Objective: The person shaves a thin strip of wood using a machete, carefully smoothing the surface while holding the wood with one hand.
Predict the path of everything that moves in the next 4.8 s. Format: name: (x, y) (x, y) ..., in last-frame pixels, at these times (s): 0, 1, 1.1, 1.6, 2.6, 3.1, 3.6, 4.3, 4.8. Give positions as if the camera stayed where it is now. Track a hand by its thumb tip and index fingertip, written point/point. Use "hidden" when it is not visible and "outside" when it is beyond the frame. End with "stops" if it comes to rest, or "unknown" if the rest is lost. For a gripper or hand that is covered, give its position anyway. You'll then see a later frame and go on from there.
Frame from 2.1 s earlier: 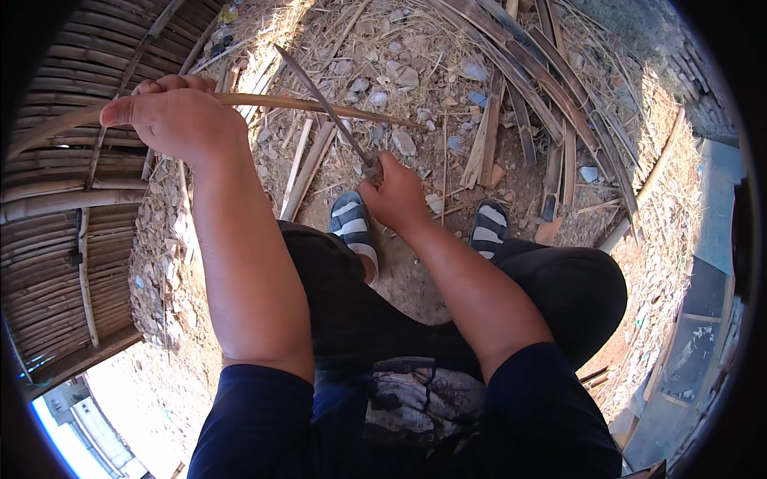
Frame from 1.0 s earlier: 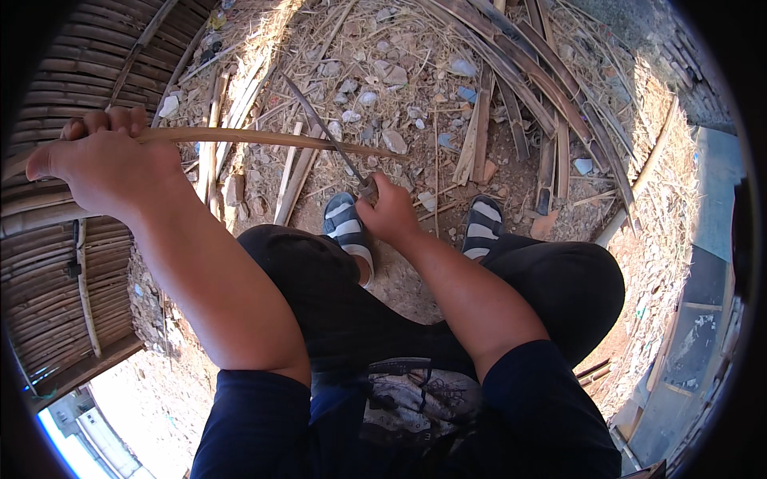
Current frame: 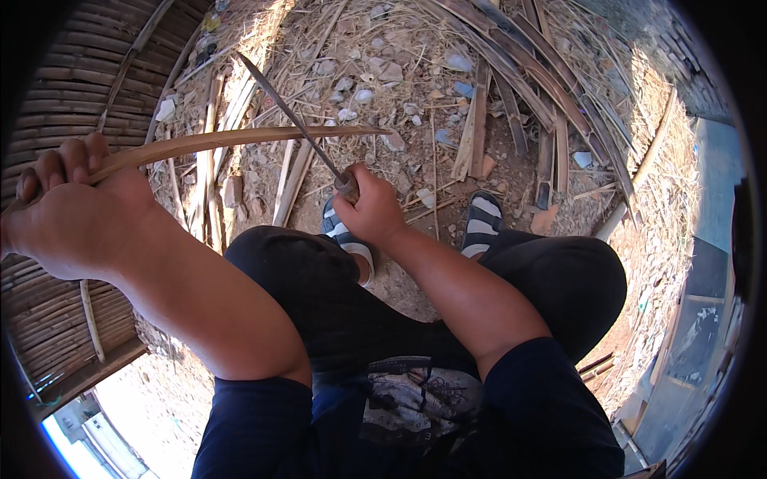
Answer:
thin bamboo strip: (222, 139) (231, 118) (233, 116) (231, 133) (229, 152) (230, 140) (231, 137) (226, 135) (215, 136)
machete: (306, 133) (339, 125) (331, 126) (370, 136) (341, 138) (384, 158) (403, 181) (307, 125) (330, 141)
right hand: (337, 195)/(346, 178) (357, 189)/(368, 173) (355, 188)/(365, 171) (375, 190)/(386, 178) (361, 197)/(372, 180) (388, 201)/(398, 190) (400, 213)/(411, 203) (339, 192)/(347, 172) (355, 202)/(366, 186)

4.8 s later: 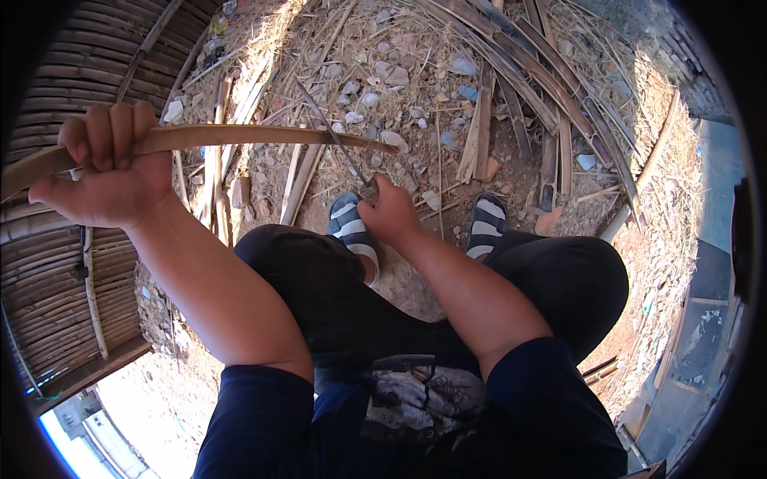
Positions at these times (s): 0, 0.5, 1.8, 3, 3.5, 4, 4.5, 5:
thin bamboo strip: (228, 134) (231, 130) (238, 132) (241, 136) (232, 143) (260, 91) (376, 43) (438, 62)
machete: (338, 143) (387, 157) (371, 153) (387, 164) (401, 139) (554, 41) (603, 71) (620, 71)
left hand: (29, 200)/(86, 163) (25, 204)/(84, 152) (36, 188)/(87, 133) (40, 191)/(87, 144) (54, 227)/(80, 186) (91, 213)/(101, 177) (111, 130)/(80, 181) (403, 100)/(385, 32)
right hand: (362, 201)/(373, 187) (390, 202)/(402, 191) (379, 201)/(391, 191) (395, 207)/(407, 198) (398, 184)/(406, 183) (488, 45)/(490, 58) (527, 49)/(531, 60) (544, 58)/(550, 69)

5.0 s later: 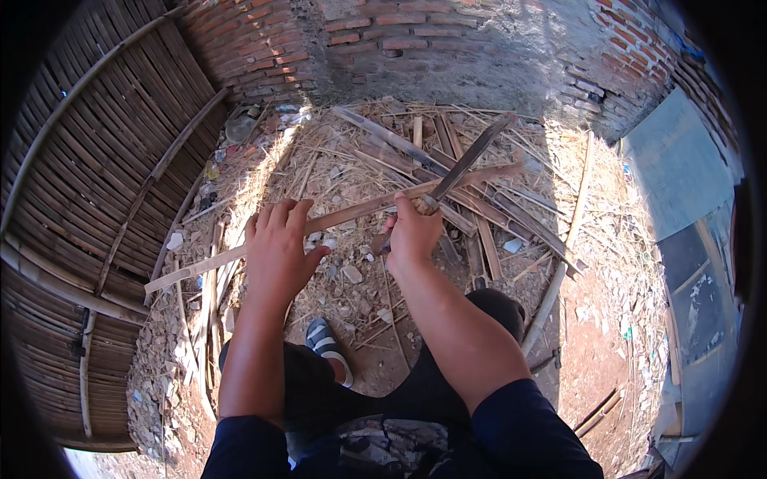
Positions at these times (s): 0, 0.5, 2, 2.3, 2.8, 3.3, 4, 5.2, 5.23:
thin bamboo strip: (339, 217) (288, 213) (306, 223) (302, 215) (304, 207) (310, 213) (291, 207) (306, 224) (304, 227)
machete: (455, 174) (397, 147) (347, 204) (419, 136) (423, 142) (437, 142) (423, 140) (453, 146) (446, 149)
left hand: (323, 240)/(309, 208) (269, 252)/(254, 262) (285, 247)/(268, 255) (273, 249)/(255, 255) (270, 247)/(251, 254) (275, 252)/(258, 259) (261, 242)/(243, 248) (279, 255)/(266, 266) (279, 256)/(266, 266)
right hand: (402, 193)/(410, 197) (370, 216)/(383, 209) (410, 237)/(410, 214) (444, 195)/(452, 178) (453, 196)/(458, 178) (457, 194)/(463, 173) (446, 190)/(458, 176) (446, 191)/(453, 187) (443, 194)/(451, 190)

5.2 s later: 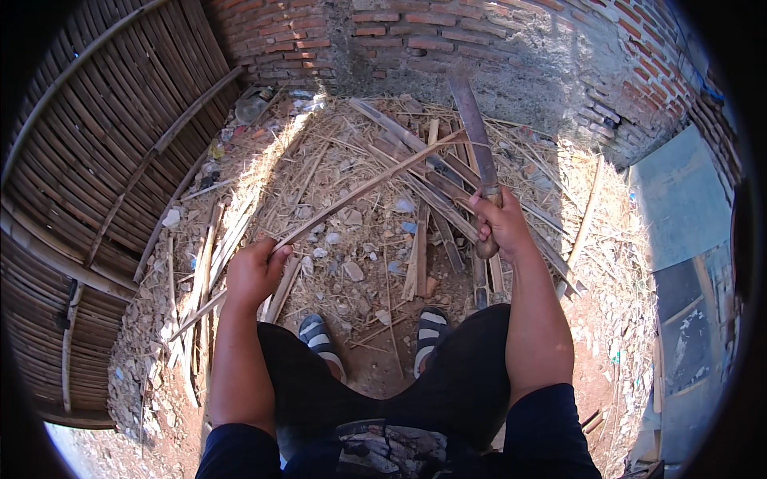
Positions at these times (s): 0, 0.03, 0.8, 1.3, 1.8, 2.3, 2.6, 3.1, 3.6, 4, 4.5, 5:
thin bamboo strip: (319, 218) (316, 221) (318, 223) (323, 223) (317, 221) (317, 225) (319, 221) (327, 229) (340, 237) (335, 226) (335, 228) (340, 232)
machete: (482, 156) (474, 158) (475, 156) (416, 179) (426, 159) (445, 165) (429, 160) (433, 160) (463, 150) (461, 147) (416, 172) (380, 208)
left hand: (288, 248)/(272, 258) (288, 249)/(271, 258) (292, 251)/(272, 262) (292, 253)/(274, 262) (287, 251)/(269, 262) (288, 251)/(268, 262) (288, 252)/(268, 262) (296, 258)/(275, 269) (301, 268)/(287, 289) (292, 268)/(280, 291) (291, 266)/(279, 288) (302, 265)/(288, 285)
right hand: (470, 201)/(476, 197) (467, 203)/(474, 200) (466, 208)/(472, 201) (442, 229)/(450, 208) (466, 213)/(477, 191) (463, 215)/(477, 203) (457, 215)/(470, 195) (467, 215)/(476, 197) (477, 198)/(486, 183) (477, 198)/(488, 185) (463, 206)/(474, 192) (439, 232)/(442, 213)

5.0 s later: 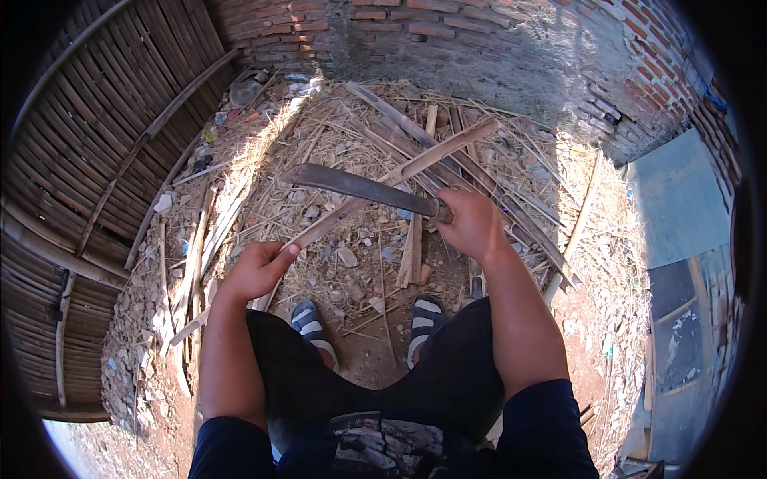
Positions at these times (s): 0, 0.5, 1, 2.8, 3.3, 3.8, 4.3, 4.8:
thin bamboo strip: (336, 217) (333, 221) (323, 198) (345, 202) (351, 209) (355, 200) (354, 210) (276, 240)
machete: (378, 193) (405, 165) (433, 146) (367, 207) (381, 192) (460, 132) (502, 129) (419, 171)
left hand: (296, 250)/(281, 271) (295, 253)/(280, 274) (281, 235)/(261, 250) (284, 240)/(271, 255) (288, 246)/(276, 272) (286, 246)/(276, 278) (295, 246)/(283, 274) (363, 240)/(332, 249)
right hand: (439, 219)/(442, 200) (448, 205)/(455, 188) (463, 199)/(476, 182) (437, 222)/(445, 202) (456, 212)/(460, 189) (476, 183)/(489, 175) (496, 175)/(507, 175) (437, 218)/(441, 203)

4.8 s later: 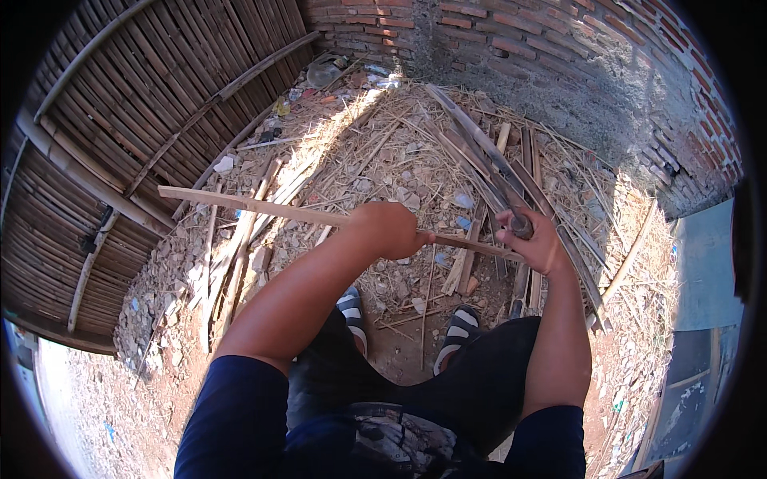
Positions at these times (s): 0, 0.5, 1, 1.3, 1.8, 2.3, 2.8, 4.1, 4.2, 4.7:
thin bamboo strip: (345, 222) (365, 193) (374, 169) (389, 165) (391, 177) (376, 207) (310, 204) (300, 195) (295, 196) (305, 195)
machete: (494, 186) (488, 187) (486, 179) (506, 173) (527, 165) (492, 172) (473, 189) (361, 226) (361, 226) (391, 229)
left hand: (430, 239)/(397, 241) (469, 241)/(437, 235) (473, 245)/(443, 235) (497, 226)/(492, 204) (239, 145)/(245, 143) (164, 122)/(199, 109) (120, 148)/(170, 149) (149, 157)/(205, 148) (147, 160)/(203, 150) (153, 179)/(213, 165)
right hand: (502, 234)/(507, 220) (498, 248)/(502, 237) (495, 255)/(501, 245) (502, 252)/(508, 243) (510, 252)/(518, 238) (496, 260)/(504, 249) (496, 244)/(507, 228) (381, 279)/(393, 263) (386, 279)/(398, 261) (405, 276)/(415, 264)

